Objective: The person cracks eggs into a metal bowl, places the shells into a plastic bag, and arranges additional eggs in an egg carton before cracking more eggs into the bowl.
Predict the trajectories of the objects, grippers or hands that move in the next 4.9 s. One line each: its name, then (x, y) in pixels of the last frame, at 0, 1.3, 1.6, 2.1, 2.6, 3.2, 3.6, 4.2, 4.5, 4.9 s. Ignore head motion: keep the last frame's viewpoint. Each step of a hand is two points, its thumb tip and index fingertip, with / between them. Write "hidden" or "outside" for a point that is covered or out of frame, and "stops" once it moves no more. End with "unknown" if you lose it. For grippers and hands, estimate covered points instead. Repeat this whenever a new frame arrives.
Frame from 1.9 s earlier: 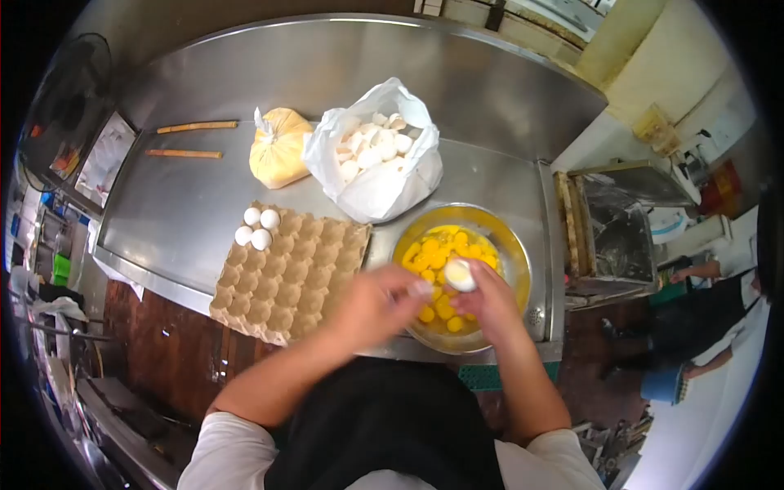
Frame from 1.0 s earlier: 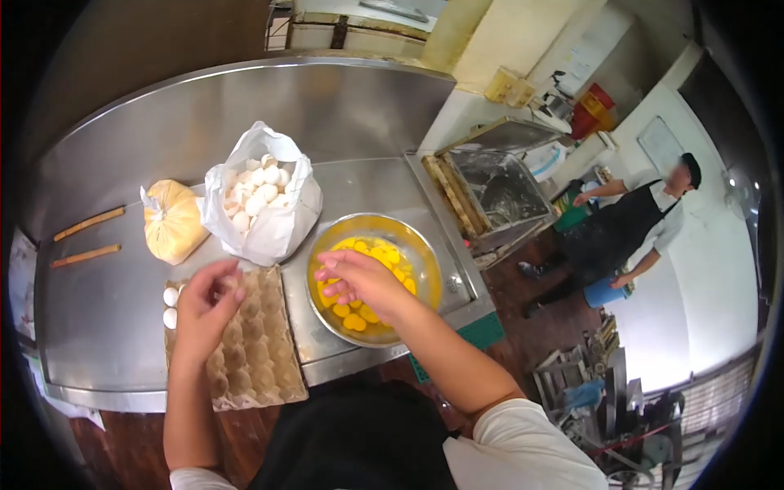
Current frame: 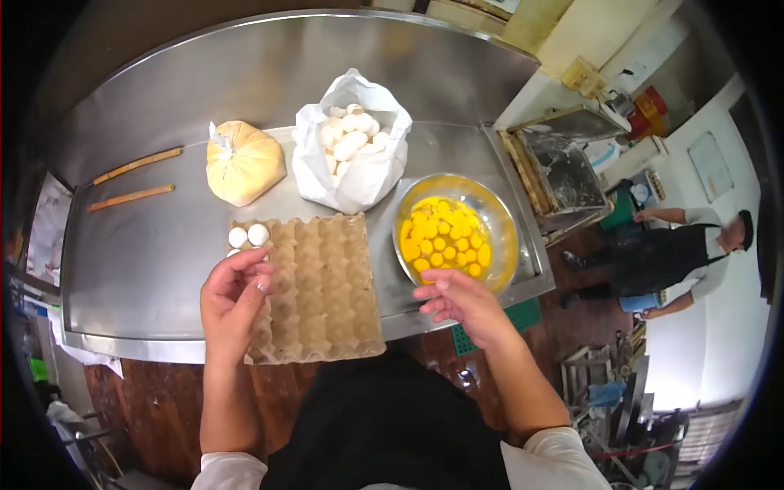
left hand: (268, 277)/(264, 251) (266, 312)/(257, 284) (240, 334)/(230, 305) unknown
right hand: (440, 281)/(423, 274) (378, 256)/(364, 254) (333, 267)/(324, 262) (363, 284)/(349, 277) (382, 285)/(369, 277) (584, 223)/(574, 211) (395, 291)/(402, 254) (71, 247)/(92, 226) (57, 290)/(63, 272) (44, 300)/(53, 288)

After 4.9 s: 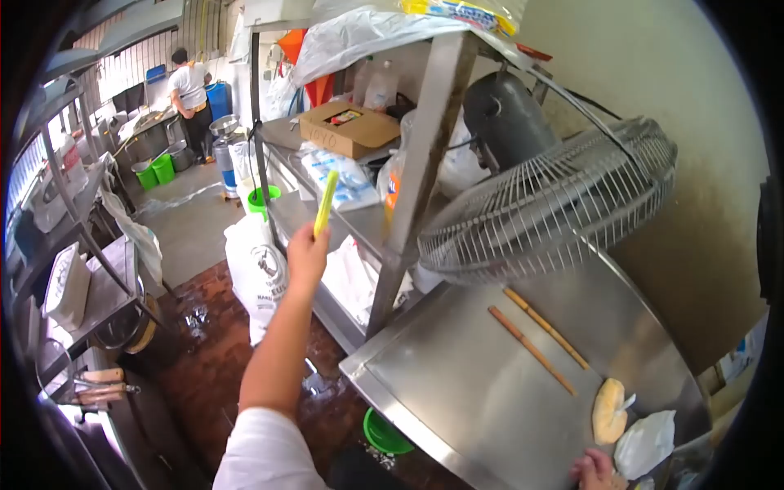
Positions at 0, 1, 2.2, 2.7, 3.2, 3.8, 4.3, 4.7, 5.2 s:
white egg: (597, 482) (597, 482) (597, 482) (597, 482) (597, 482) (597, 482) (598, 481) (589, 479) outside
left hand: (327, 229)/(324, 228) outside outside outside outside outside outside/(611, 481) (596, 489)/(604, 479) outside

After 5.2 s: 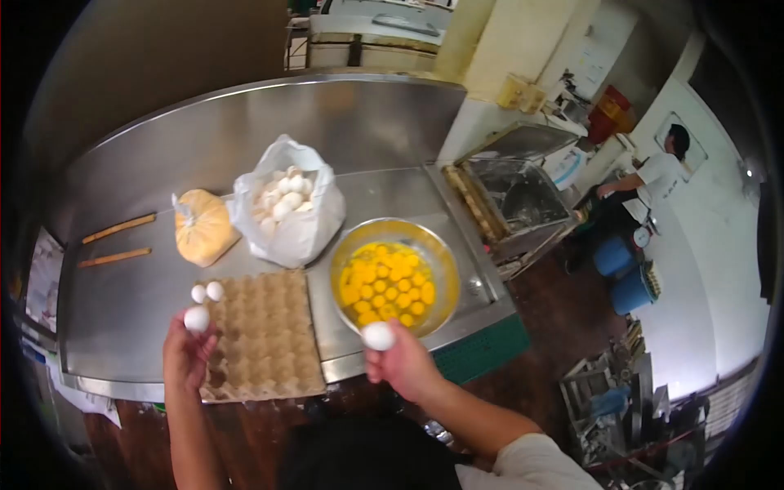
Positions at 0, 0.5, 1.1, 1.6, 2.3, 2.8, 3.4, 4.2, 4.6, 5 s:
white egg: (196, 318) (331, 356) (385, 335) hidden hidden hidden (297, 296) (478, 338) (470, 335) (453, 310)
white egg: (379, 336) (481, 328) (474, 315) (436, 293) (427, 283) (423, 275) (328, 230) hidden hidden hidden
left hand: (192, 327)/(190, 310) (348, 328)/(350, 313) (425, 319)/(420, 305) (447, 295)/(441, 278) (430, 286)/(424, 273) (418, 280)/(413, 265) (326, 271)/(298, 250) (377, 313)/(384, 310) (400, 326)/(399, 324) (455, 312)/(449, 291)
right hand: (392, 317)/(366, 335) (478, 333)/(488, 318) (477, 318)/(481, 303) (446, 279)/(428, 289) (436, 266)/(420, 284) (429, 270)/(427, 267) (335, 208)/(315, 225) (478, 341)/(487, 325) (469, 338)/(481, 323) (477, 292)/(454, 296)

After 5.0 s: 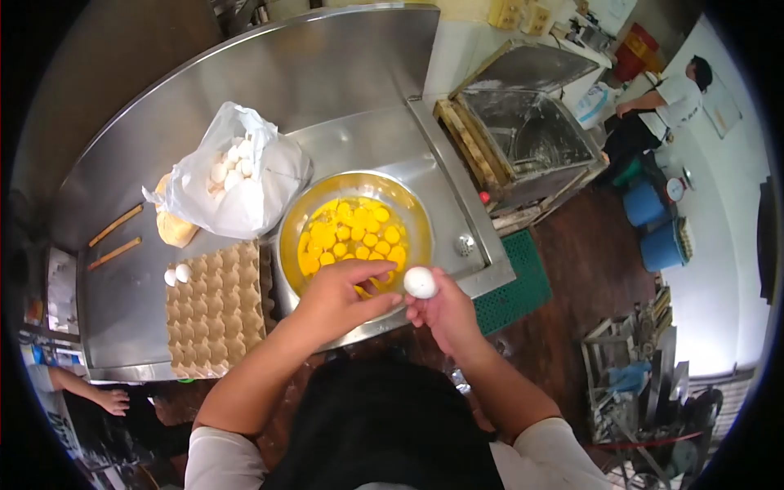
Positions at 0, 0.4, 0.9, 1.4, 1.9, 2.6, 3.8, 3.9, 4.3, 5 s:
white egg: (170, 277) (170, 277) (170, 277) (170, 277) (170, 277) (170, 277) (149, 279) (162, 292) (247, 320) (369, 306)
white egg: (183, 273) (183, 273) (183, 273) (183, 273) (183, 273) (183, 273) (185, 270) (246, 269) (474, 299) (412, 293)
white egg: (420, 283) (375, 266) (370, 244) (363, 233) (359, 218) (355, 211) hidden hidden hidden hidden
left hand: (392, 300)/(390, 269) (365, 273)/(368, 253) (364, 249)/(367, 232) (351, 232)/(353, 220) (341, 223)/(346, 206) (334, 216)/(334, 182) (151, 285)/(145, 271) (160, 303)/(153, 281) (235, 290)/(244, 282) (401, 310)/(397, 278)
right hand: (440, 267)/(411, 271) (392, 246)/(371, 259) (385, 225)/(367, 243) (372, 215)/(361, 234) (366, 204)/(362, 212) (368, 187)/(342, 205) (178, 258)/(185, 260) (245, 247)/(236, 266) (466, 308)/(479, 286) (432, 278)/(405, 279)

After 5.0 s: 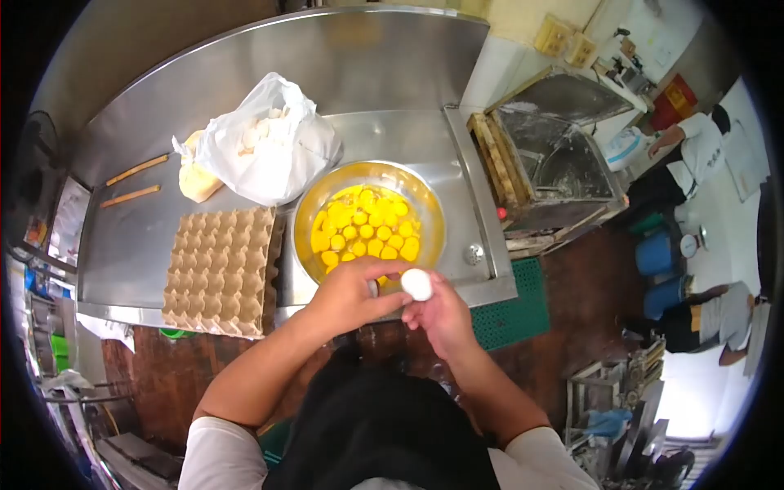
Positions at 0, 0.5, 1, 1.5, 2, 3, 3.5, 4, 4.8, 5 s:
white egg: (372, 288) hidden hidden hidden (350, 256) (446, 310) (405, 272) (394, 252) (398, 230) (397, 230)
white egg: (416, 284) (384, 260) (390, 224) hidden hidden hidden hidden hidden hidden hidden
left hand: (403, 296)/(405, 265) (380, 267)/(381, 246) (362, 237)/(368, 214) (244, 132)/(230, 119) (334, 205)/(362, 216) (376, 363)/(378, 339) (393, 283)/(397, 258) (385, 254)/(387, 234) (367, 227)/(368, 210) (293, 191)/(292, 180)
right hand: (438, 272)/(412, 269) (400, 245)/(382, 251) (395, 227)/(414, 214) (253, 106)/(261, 121) (346, 271)/(352, 235) (441, 315)/(454, 296) (421, 256)/(394, 261) (407, 234)/(389, 242) (403, 235)/(422, 214) (389, 224)/(392, 217)

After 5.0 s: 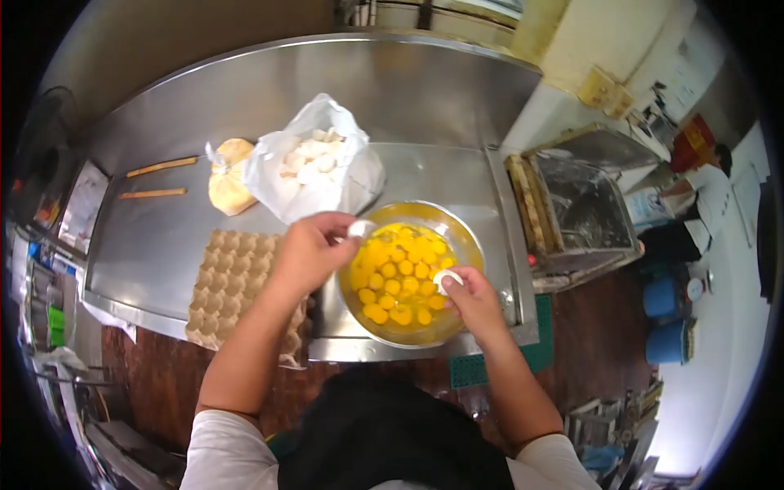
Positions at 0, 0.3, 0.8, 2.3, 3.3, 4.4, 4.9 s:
left hand: (356, 238)/(352, 224) (290, 158)/(276, 148) (325, 325)/(331, 303) outside/(294, 483) outside unknown
right hand: (443, 278)/(444, 268) (319, 165)/(331, 162) (482, 312)/(479, 302) (288, 469)/(278, 461) outside outside outside

